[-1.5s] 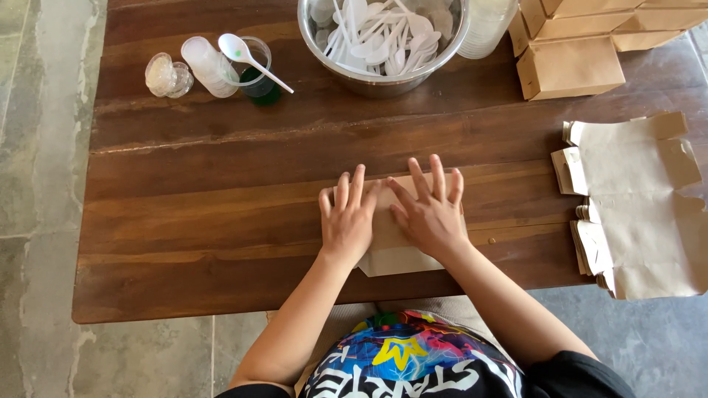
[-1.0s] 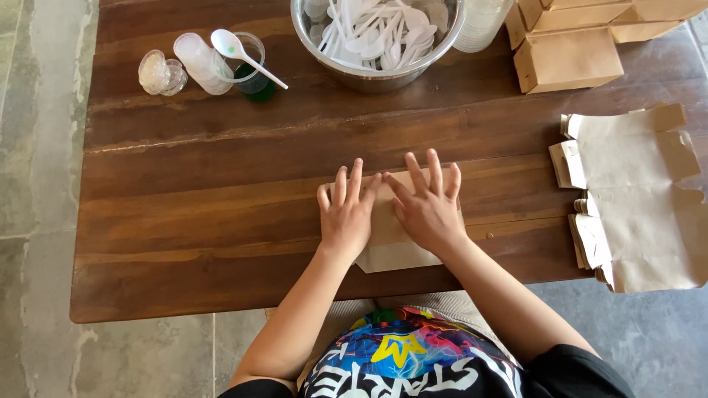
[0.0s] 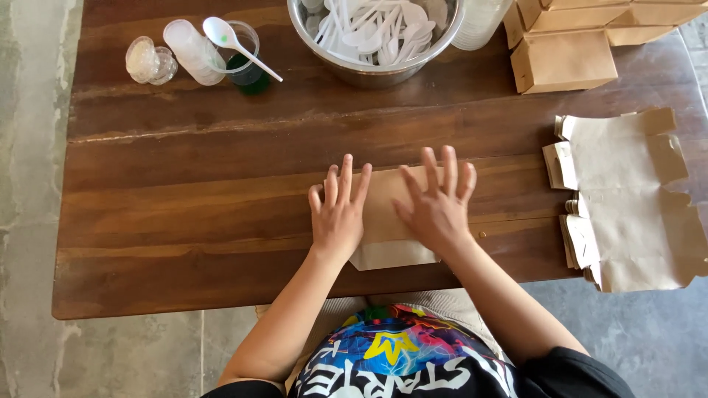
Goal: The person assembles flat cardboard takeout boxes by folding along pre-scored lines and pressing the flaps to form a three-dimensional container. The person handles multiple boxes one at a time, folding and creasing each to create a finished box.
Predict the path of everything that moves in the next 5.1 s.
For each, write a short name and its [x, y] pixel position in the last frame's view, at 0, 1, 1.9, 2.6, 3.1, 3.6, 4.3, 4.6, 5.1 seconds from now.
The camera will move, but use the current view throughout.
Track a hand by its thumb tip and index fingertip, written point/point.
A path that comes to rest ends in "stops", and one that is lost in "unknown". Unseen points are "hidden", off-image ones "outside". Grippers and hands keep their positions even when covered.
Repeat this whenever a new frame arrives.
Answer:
flat brown cardboard takeout box blank: [382, 219] [380, 218] [389, 221] [382, 214] [378, 208] stops
left hand: [349, 205]/[366, 168] [341, 211]/[352, 179] [360, 202]/[374, 188] [338, 148]/[354, 140] [348, 138]/[350, 137] [352, 148]/[353, 136] [363, 144]/[363, 133] [363, 147]/[354, 134] [365, 150]/[358, 126]
right hand: [396, 200]/[403, 169] [396, 201]/[399, 170] [411, 216]/[414, 199] [415, 135]/[398, 134] [398, 136]/[396, 130] [403, 146]/[397, 126] [374, 153]/[374, 129] [373, 151]/[375, 133] [372, 155]/[379, 139]

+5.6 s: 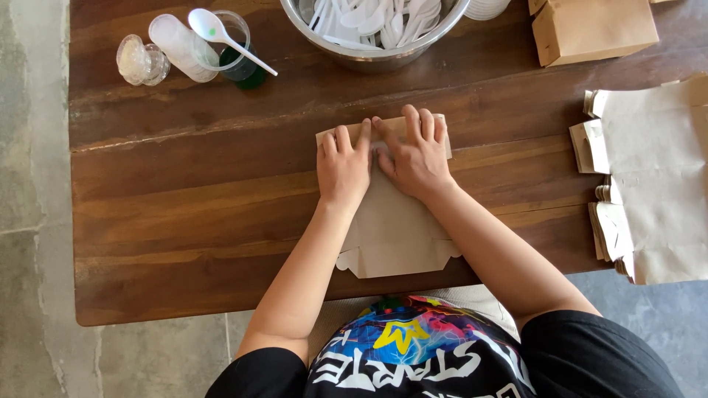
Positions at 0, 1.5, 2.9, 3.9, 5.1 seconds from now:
right hand: [379, 150]/[379, 120] [378, 153]/[381, 119] [378, 150]/[404, 109] [381, 152]/[396, 107] [377, 150]/[380, 121]

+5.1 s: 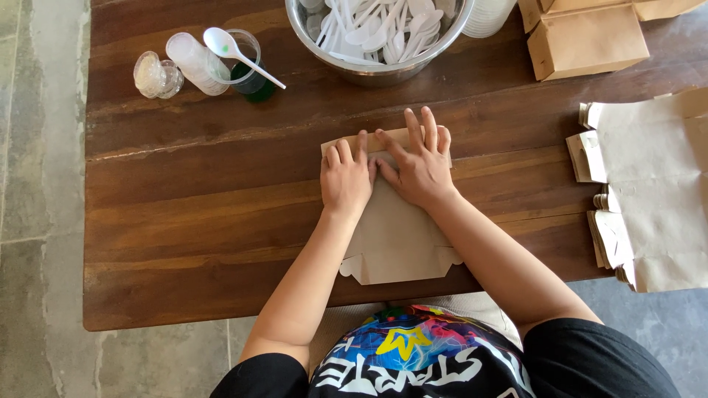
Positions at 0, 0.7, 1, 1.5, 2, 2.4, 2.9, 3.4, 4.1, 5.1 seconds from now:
flat brown cardboard takeout box blank: [392, 209] [390, 210] [391, 200] [393, 186] [397, 186] [396, 182] [396, 182] [396, 188] [397, 182] [396, 176]
left hand: [374, 162]/[359, 135] [374, 161]/[351, 139] [344, 139]/[336, 137] [345, 147]/[322, 119] [368, 249]/[355, 226] [433, 210]/[463, 198] [428, 227]/[473, 195] [430, 199]/[445, 204] [423, 205]/[432, 204] [432, 240]/[425, 214]
right hand: [379, 160]/[381, 132] [386, 158]/[406, 129] [426, 128]/[426, 120] [441, 127]/[461, 96] [460, 253]/[480, 220] [454, 250]/[469, 224] [454, 254]/[463, 229] [458, 255]/[459, 245] [461, 246]/[461, 242] [446, 245]/[445, 232]

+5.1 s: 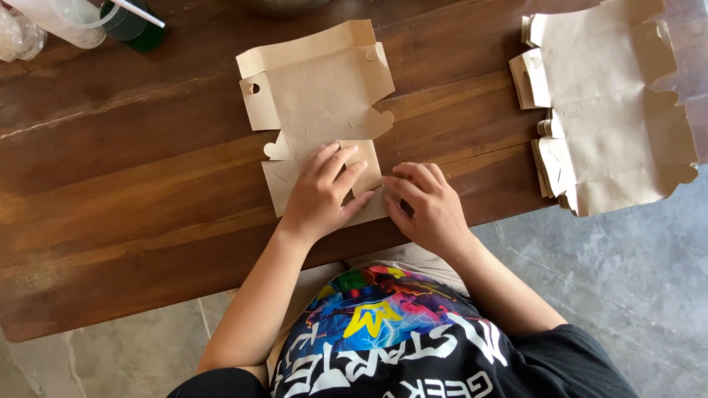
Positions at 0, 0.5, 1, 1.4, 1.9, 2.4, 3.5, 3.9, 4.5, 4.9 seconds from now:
left hand: [374, 191]/[364, 164] [375, 176]/[365, 153] stops
right hand: [388, 196]/[385, 182] [384, 192]/[383, 186] [374, 155]/[381, 168] [369, 153]/[375, 163] [371, 176]/[372, 178] [376, 186]/[378, 190] [383, 187]/[386, 193] [370, 152]/[373, 156] [374, 149]/[378, 157] [376, 171]/[379, 179]

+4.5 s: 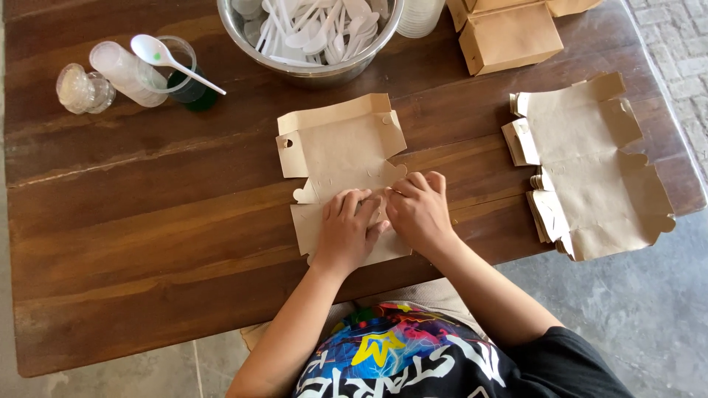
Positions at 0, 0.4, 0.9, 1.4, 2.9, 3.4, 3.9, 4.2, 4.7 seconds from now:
left hand: [383, 224]/[378, 201] [386, 223]/[377, 201] [387, 223]/[379, 202] [388, 222]/[378, 203] [387, 223]/[381, 201] [387, 220]/[377, 200] [380, 218]/[378, 200] [358, 240]/[347, 205] [354, 238]/[339, 209]
right hand: [389, 195]/[392, 202] [391, 213]/[394, 221] [396, 228]/[397, 231] [398, 219]/[404, 235] [391, 216]/[399, 224] [397, 216]/[401, 224] [388, 203]/[387, 202] [383, 210]/[375, 199] [380, 225]/[374, 207]

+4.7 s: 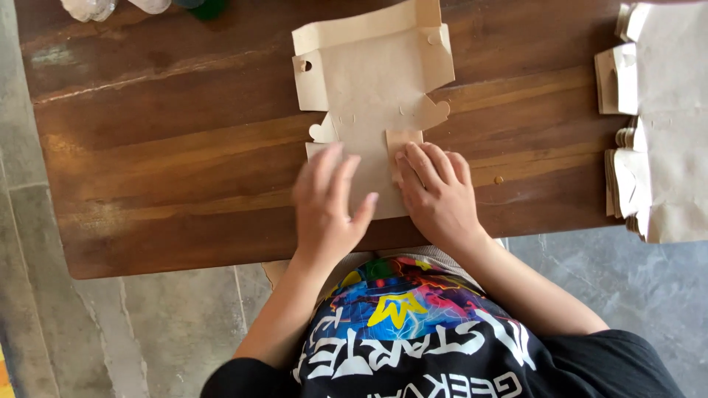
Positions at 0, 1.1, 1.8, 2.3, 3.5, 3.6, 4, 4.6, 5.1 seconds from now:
left hand: [372, 191]/[356, 156] [418, 193]/[415, 168] [413, 194]/[407, 173] [418, 195]/[412, 169] [413, 193]/[407, 174] stops
right hand: [404, 178]/[399, 157] [431, 216]/[435, 213] [423, 158]/[427, 160] [424, 200]/[430, 197] [420, 148]/[427, 155] [424, 171]/[430, 179] [425, 200]/[437, 209] [429, 218]/[437, 226] [415, 141]/[427, 154]

